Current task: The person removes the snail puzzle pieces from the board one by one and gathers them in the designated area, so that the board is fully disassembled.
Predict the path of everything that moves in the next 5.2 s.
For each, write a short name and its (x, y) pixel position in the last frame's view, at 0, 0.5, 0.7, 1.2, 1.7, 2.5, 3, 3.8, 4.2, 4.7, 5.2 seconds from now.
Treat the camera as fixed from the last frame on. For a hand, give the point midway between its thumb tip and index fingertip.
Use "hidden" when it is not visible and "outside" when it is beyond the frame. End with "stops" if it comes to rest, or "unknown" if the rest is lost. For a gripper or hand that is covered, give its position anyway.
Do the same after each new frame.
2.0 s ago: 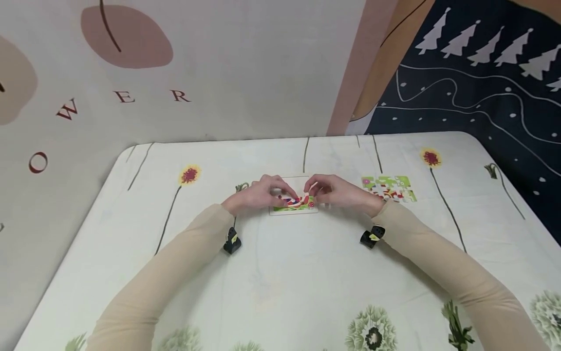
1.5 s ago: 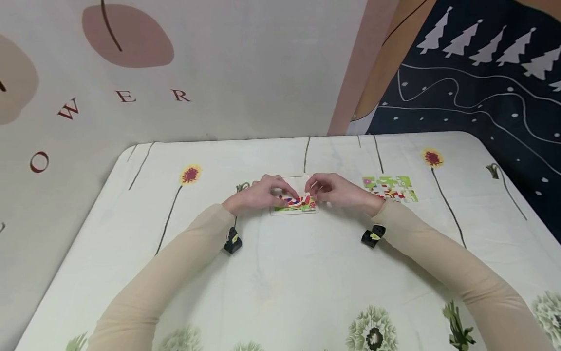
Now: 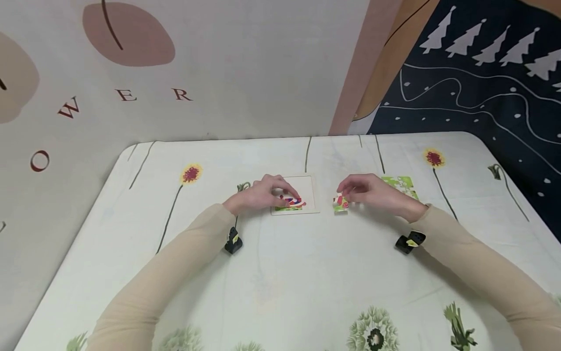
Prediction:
green and red corner puzzle piece: (340, 202) (353, 201) (358, 200) (375, 198) (393, 201) (418, 203) (419, 209) stops
right hand: (335, 195) (348, 193) (352, 192) (369, 189) (388, 192) (413, 194) (413, 201) (413, 202) (413, 202) (391, 197) (354, 194)

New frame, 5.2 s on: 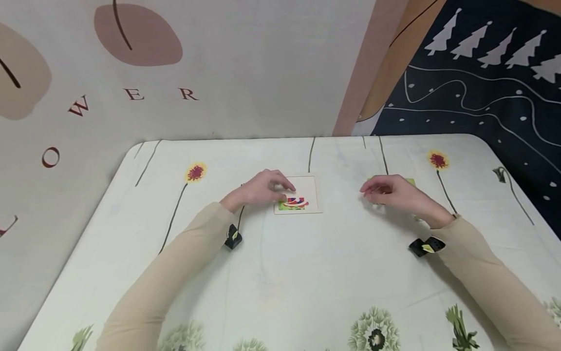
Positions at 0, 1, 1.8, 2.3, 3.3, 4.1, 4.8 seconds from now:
red, white and purple striped puzzle piece: (297, 203) (297, 203) (297, 203) (296, 202) (297, 203) (305, 204) (329, 200)
right hand: (357, 195) (310, 194) (297, 199) (297, 200) (296, 199) (305, 198) (330, 195)

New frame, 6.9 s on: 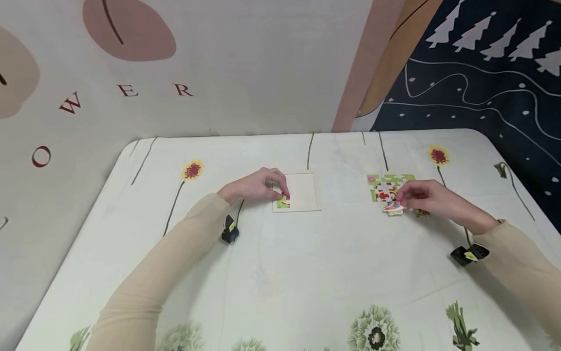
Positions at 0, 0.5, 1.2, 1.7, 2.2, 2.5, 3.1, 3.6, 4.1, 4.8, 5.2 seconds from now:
left hand: (276, 197) (276, 197) (276, 197) (276, 197) (276, 196) (271, 189) (272, 184) stops
right hand: (392, 202) (399, 205) (398, 208) (397, 214) (397, 208) (382, 202) (345, 199) (317, 198) (291, 199) (275, 195) (279, 197)

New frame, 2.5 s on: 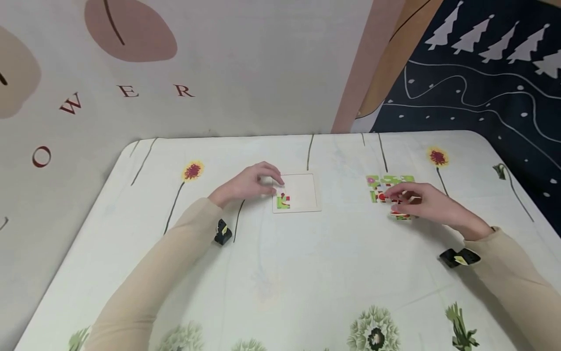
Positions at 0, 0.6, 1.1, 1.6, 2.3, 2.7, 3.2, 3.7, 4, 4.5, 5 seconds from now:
mostly green corner puzzle piece: (283, 202) (283, 202) (283, 202) (283, 202) (283, 202) (284, 202) (284, 201) (283, 202) (285, 202) (294, 198) (308, 186)
right hand: (382, 203) (345, 199) (317, 199) (290, 200) (275, 196) (278, 197) (278, 196) (277, 194) (280, 191) (287, 188) (303, 176)

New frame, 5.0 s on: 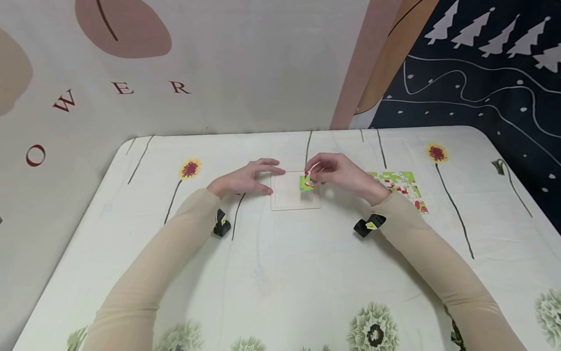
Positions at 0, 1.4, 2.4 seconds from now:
mostly green corner puzzle piece: (307, 183) (354, 193) (382, 208)
right hand: (301, 174) (349, 184) (375, 199)

